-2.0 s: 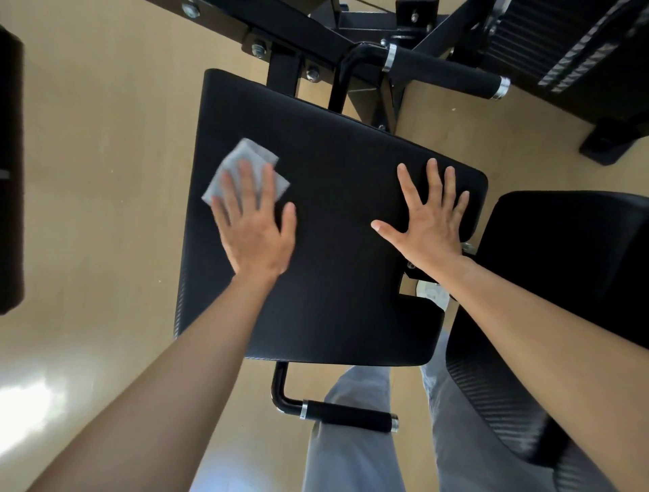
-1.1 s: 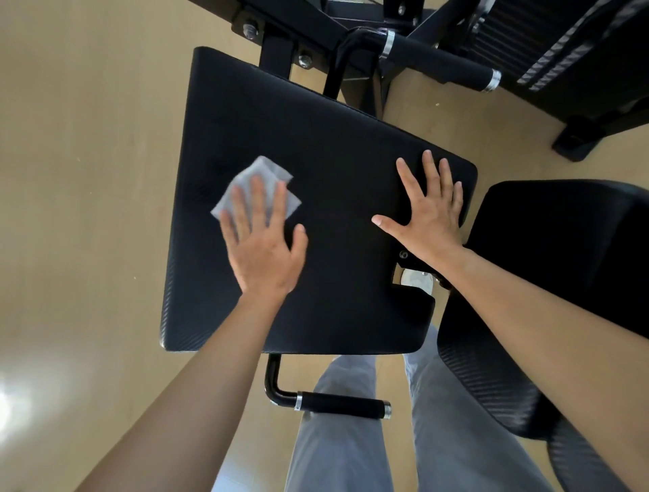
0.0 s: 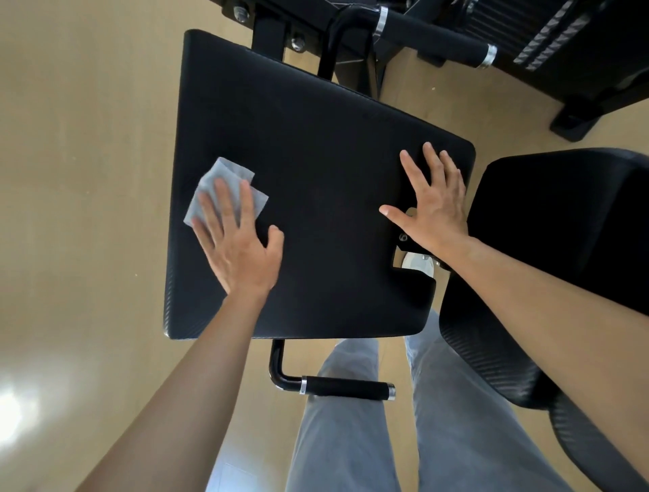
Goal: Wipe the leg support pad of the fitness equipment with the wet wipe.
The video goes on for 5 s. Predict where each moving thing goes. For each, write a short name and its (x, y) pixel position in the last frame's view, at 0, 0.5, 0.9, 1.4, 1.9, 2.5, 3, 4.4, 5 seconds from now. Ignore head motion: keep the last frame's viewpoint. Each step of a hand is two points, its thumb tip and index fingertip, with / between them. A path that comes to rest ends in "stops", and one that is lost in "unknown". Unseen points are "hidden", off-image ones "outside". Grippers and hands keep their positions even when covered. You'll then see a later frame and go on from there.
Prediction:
white wet wipe: (225, 195) (343, 254) (344, 246) (393, 172) (428, 174) (349, 274) (348, 211) (401, 292) (374, 325)
left hand: (269, 228)/(238, 186) (355, 299)/(361, 253) (334, 288)/(330, 249) (389, 199)/(383, 162) (414, 203)/(422, 166) (341, 307)/(341, 271) (340, 249)/(336, 209) (383, 328)/(392, 292) (354, 366)/(360, 330)
right hand: (385, 205)/(409, 151) (387, 205)/(410, 151) (348, 278)/(347, 246) (389, 200)/(400, 162) (414, 200)/(436, 168) (356, 311)/(360, 275) (351, 240)/(358, 202) (384, 324)/(405, 293) (372, 364)/(377, 330)

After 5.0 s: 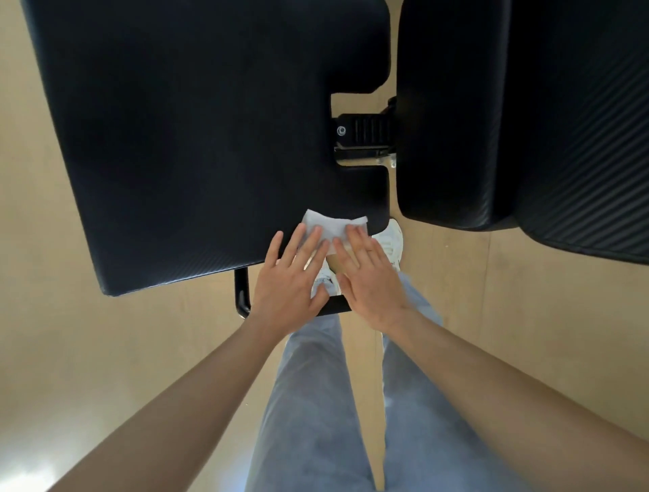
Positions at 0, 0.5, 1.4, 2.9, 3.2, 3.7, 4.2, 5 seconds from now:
white wet wipe: (334, 229) (247, 158) (246, 172) (178, 166) (170, 168) (201, 169) (193, 135) (103, 67)
left hand: (323, 277)/(321, 238) (260, 207)/(235, 165) (253, 223)/(227, 184) (199, 221)/(162, 189) (194, 227)/(165, 184) (207, 223)/(188, 178) (206, 179)/(186, 135) (147, 82)/(122, 44)
right hand: (343, 271)/(340, 236) (270, 191)/(262, 149) (264, 212)/(250, 170) (210, 203)/(184, 168) (210, 200)/(174, 167) (231, 199)/(213, 163) (227, 165)/(207, 125) (254, 144)/(254, 86)

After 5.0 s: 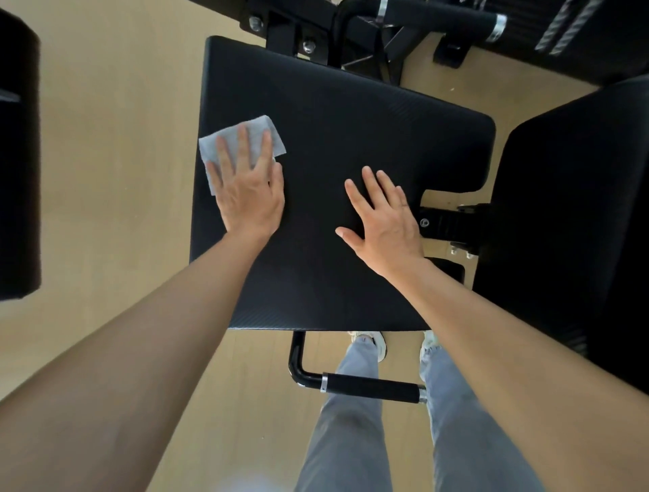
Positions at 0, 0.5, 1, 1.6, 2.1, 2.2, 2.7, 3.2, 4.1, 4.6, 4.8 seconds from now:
white wet wipe: (241, 151) (273, 262) (220, 196) (191, 294) (205, 229) (203, 206) (225, 100) (320, 69) (470, 115) (436, 116) (409, 104)
left hand: (270, 166)/(259, 134) (307, 285)/(294, 250) (254, 212)/(226, 182) (241, 283)/(187, 289) (258, 227)/(191, 224) (256, 200)/(190, 201) (281, 109)/(219, 87) (361, 93)/(341, 68) (466, 139)/(490, 105) (426, 128)/(438, 103) (395, 120)/(400, 89)
right hand: (342, 225)/(355, 178) (339, 243)/(353, 193) (335, 258)/(348, 206) (327, 269)/(346, 214) (335, 269)/(349, 219) (336, 257)/(351, 205) (347, 193)/(375, 128) (355, 194)/(377, 128) (364, 225)/(384, 177) (431, 158)/(441, 134) (423, 125)/(430, 93)

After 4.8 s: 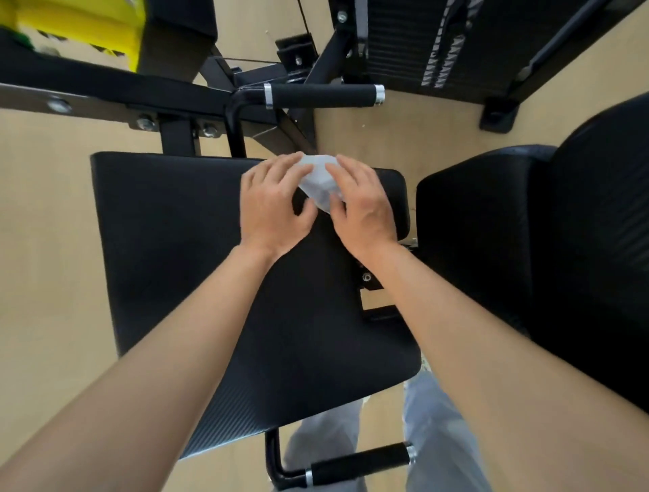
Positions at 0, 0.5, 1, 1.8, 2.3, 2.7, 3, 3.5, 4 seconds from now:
white wet wipe: (319, 180) (360, 168) (378, 234) (375, 310) (400, 334) (408, 373) (366, 387) (361, 395) (340, 401)
left hand: (310, 198)/(306, 168) (306, 218)/(280, 180) (302, 220)/(281, 187) (323, 348)/(299, 310) (326, 346)/(300, 308) (321, 356)/(302, 319) (301, 399)/(283, 365) (292, 416)/(277, 379) (302, 440)/(304, 432)
right hand: (338, 195)/(336, 166) (345, 196)/(370, 163) (354, 261)/(381, 236) (373, 352)/(383, 317) (373, 373)/(399, 337) (412, 377)/(402, 380) (362, 389)/(360, 393) (352, 395)/(356, 396) (335, 401)/(336, 404)

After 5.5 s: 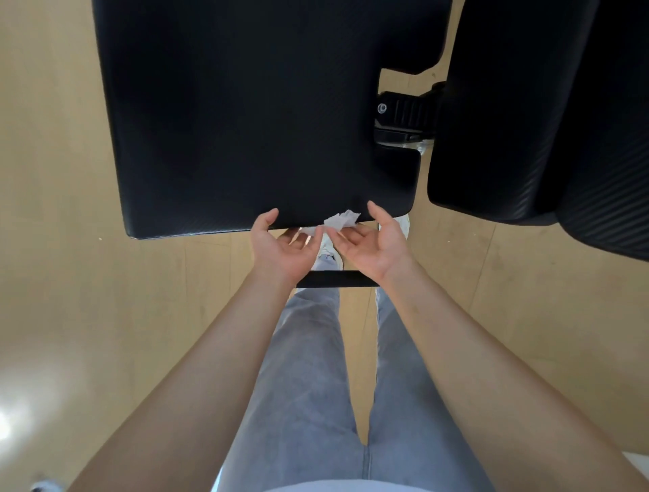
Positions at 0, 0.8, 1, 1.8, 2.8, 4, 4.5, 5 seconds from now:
white wet wipe: (338, 221) (305, 226) (304, 223) (240, 225) (351, 181) (337, 178) (296, 207) (132, 141)
left hand: (286, 206)/(302, 219) (282, 231)/(282, 225) (276, 233)/(272, 229) (229, 235)/(238, 246) (279, 223)/(261, 182) (277, 224)/(261, 184) (292, 207)/(283, 204) (127, 143)/(139, 135)
right hand: (360, 203)/(340, 215) (333, 210)/(316, 222) (329, 210)/(314, 220) (253, 230)/(247, 230) (358, 192)/(358, 182) (345, 196)/(344, 172) (329, 218)/(319, 181) (308, 206)/(308, 154)

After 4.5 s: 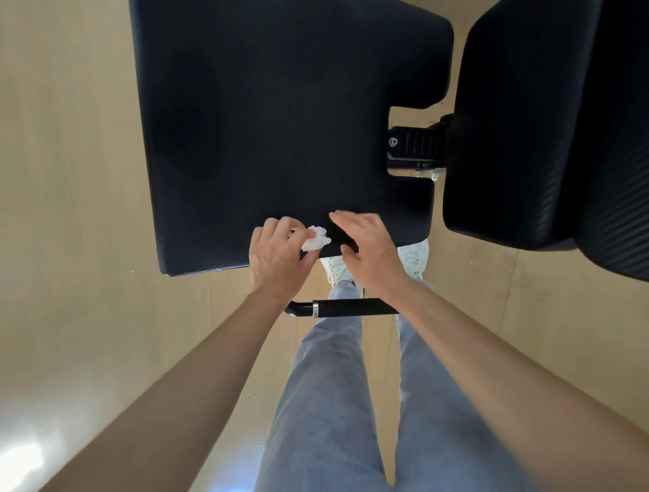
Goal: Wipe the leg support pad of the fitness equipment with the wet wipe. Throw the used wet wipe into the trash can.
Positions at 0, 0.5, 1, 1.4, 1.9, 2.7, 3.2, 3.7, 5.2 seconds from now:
white wet wipe: (315, 239) (168, 190) (200, 182) (229, 220) (338, 257) (373, 477) outside outside outside
left hand: (312, 239)/(303, 237) (164, 192)/(174, 183) (201, 181)/(202, 178) (230, 219)/(232, 220) (339, 254)/(349, 259) outside/(361, 420) outside outside outside
right hand: (348, 248)/(337, 213) (327, 237)/(325, 190) (331, 239)/(328, 192) (334, 238)/(327, 192) (348, 268)/(342, 234) (453, 482)/(465, 470) outside outside outside

